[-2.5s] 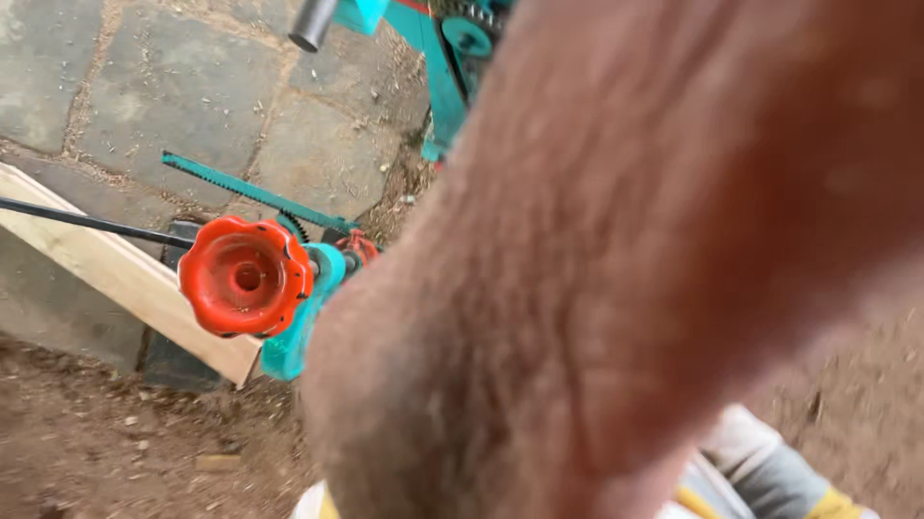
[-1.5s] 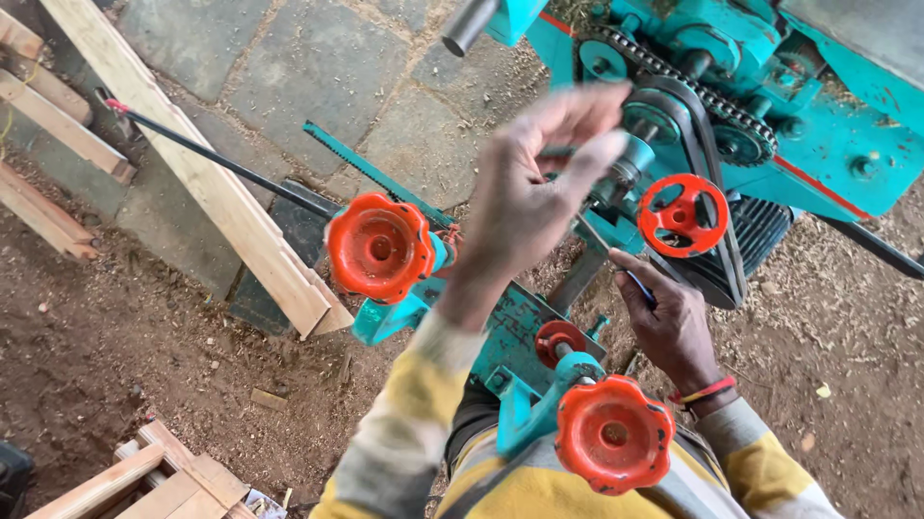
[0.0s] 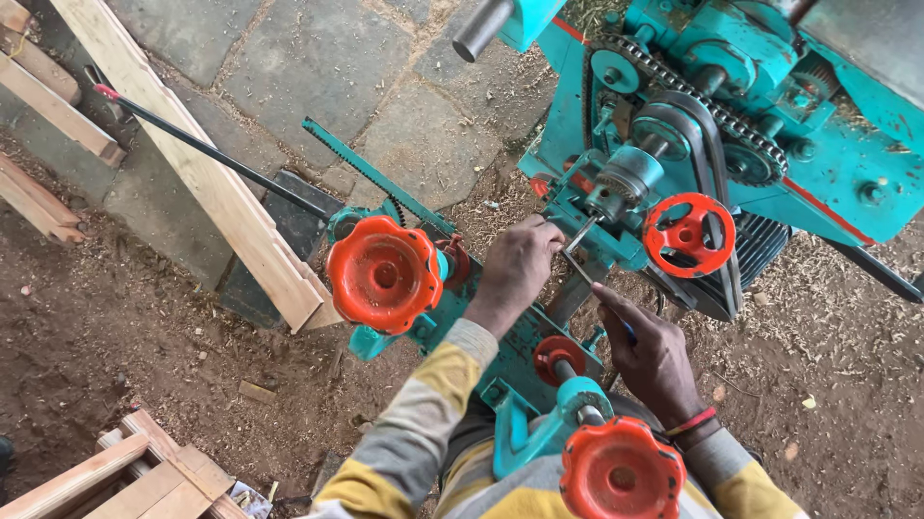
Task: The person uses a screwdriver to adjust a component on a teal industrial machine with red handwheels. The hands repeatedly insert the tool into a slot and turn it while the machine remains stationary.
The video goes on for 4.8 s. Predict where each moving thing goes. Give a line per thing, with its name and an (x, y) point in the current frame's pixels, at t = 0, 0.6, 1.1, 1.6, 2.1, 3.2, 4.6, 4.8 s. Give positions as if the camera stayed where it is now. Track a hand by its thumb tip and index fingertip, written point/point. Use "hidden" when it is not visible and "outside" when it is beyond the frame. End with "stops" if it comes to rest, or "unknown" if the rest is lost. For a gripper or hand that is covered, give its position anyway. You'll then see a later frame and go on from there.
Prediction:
blue-handled metal file: (595, 290) (587, 259) (583, 251) (578, 244) (581, 221) (627, 296) (618, 283) (614, 291)
left hand: (553, 233)/(555, 235) (541, 204)/(547, 211) (542, 206)/(543, 210) (537, 195)/(540, 200) (546, 167)/(545, 173) (649, 186)/(629, 167) (660, 183)/(630, 155) (661, 185)/(631, 149)
right hand: (601, 307)/(595, 277) (595, 284)/(586, 257) (591, 276)/(583, 250) (583, 266)/(579, 243) (587, 247)/(583, 221) (627, 319)/(639, 296) (623, 307)/(617, 278) (618, 311)/(612, 281)

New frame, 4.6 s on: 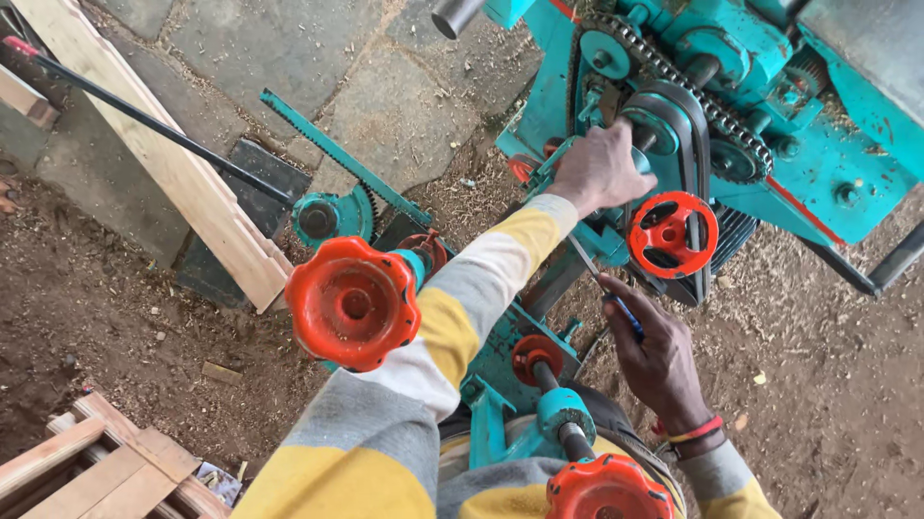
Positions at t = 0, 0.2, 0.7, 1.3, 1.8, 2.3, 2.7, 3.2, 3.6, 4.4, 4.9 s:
blue-handled metal file: (605, 285) (600, 293) (589, 273) (570, 241) (564, 219) (566, 228) (570, 240) (571, 222) (573, 257) (576, 278) (577, 277)
left hand: (650, 179)/(621, 146) (652, 181)/(622, 140) (558, 204)/(555, 202) (541, 191)/(546, 194) (535, 169)/(535, 173) (533, 163)/(535, 170) (536, 181)/(538, 180) (540, 159)/(541, 162) (533, 216)/(537, 206) (542, 223)/(543, 227) (541, 227)/(541, 232)
right hand: (609, 311)/(604, 280) (604, 313)/(598, 282) (603, 307)/(594, 276) (582, 269)/(574, 244) (581, 252)/(573, 225) (578, 253)/(571, 225) (585, 272)/(574, 244) (583, 254)/(573, 226) (584, 289)/(574, 263) (584, 308)/(577, 275) (587, 315)/(579, 282)

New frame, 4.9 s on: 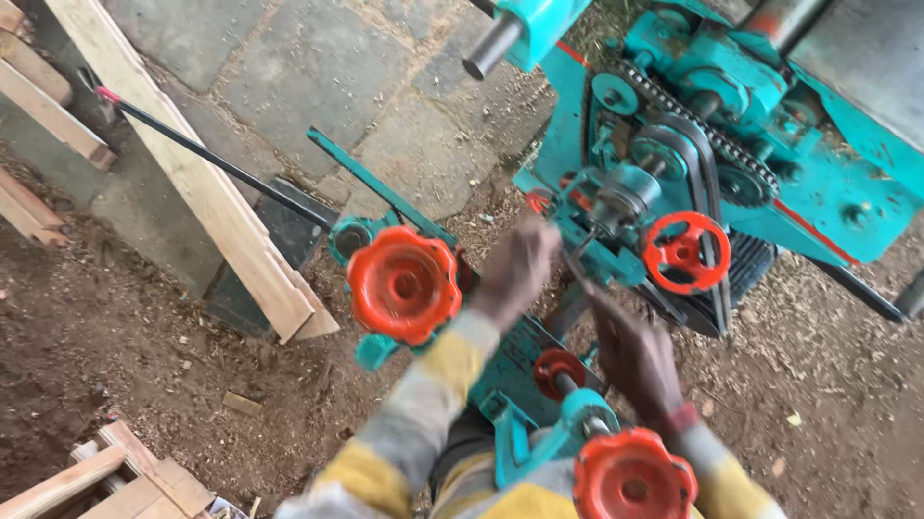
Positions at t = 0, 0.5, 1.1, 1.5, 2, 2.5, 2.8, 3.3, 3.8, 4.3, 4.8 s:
blue-handled metal file: (586, 284) (587, 274) (588, 285) (581, 267) (577, 262) (575, 268) (568, 236) stops
left hand: (550, 239)/(550, 244) (552, 222)/(552, 230) (552, 237)/(550, 240) (551, 211)/(548, 215) (542, 212)/(540, 224) (540, 218)/(538, 225) (539, 181)/(538, 181) (538, 173)/(539, 175) (531, 181)/(534, 175) (540, 186)/(541, 183) (538, 180)/(539, 189)
right hand: (597, 318)/(589, 286) (598, 305)/(589, 273) (596, 304)/(586, 276) (590, 292)/(580, 262) (588, 291)/(578, 262) (587, 297)/(576, 269) (581, 265)/(572, 240) stops

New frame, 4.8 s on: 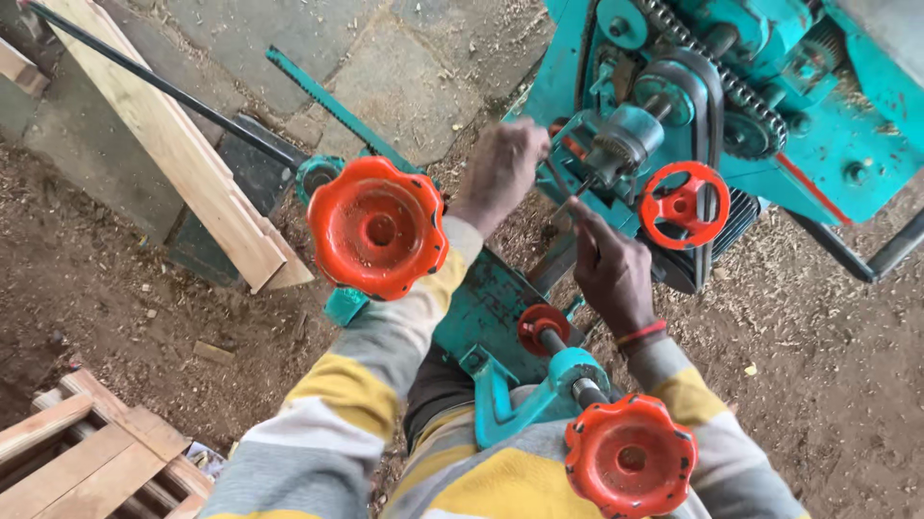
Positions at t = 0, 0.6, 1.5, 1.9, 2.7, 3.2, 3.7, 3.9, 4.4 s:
blue-handled metal file: (572, 202) (590, 215) (591, 255) (585, 270) (575, 213) (575, 225) (581, 254) (574, 228) (574, 218)
left hand: (543, 143)/(542, 152) (555, 167)/(552, 164) (557, 207)/(554, 210) (545, 214)/(549, 221) (542, 158)/(544, 171) (542, 178)/(547, 172) (545, 202)/(547, 210) (544, 179)/(545, 185) (543, 167)/(541, 177)
right hand: (584, 232)/(580, 207) (597, 247)/(596, 216) (593, 284)/(588, 252) (591, 294)/(585, 256) (582, 246)/(579, 214) (583, 262)/(577, 230) (586, 286)/(582, 251) (578, 264)/(575, 232) (577, 255)/(574, 222)

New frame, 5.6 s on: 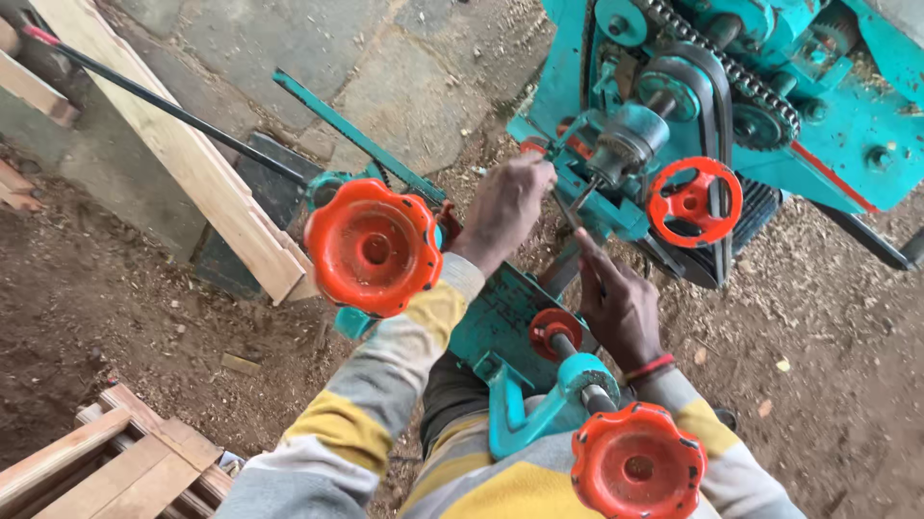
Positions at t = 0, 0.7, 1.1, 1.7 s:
blue-handled metal file: (580, 232) (578, 234) (577, 233) (589, 263)

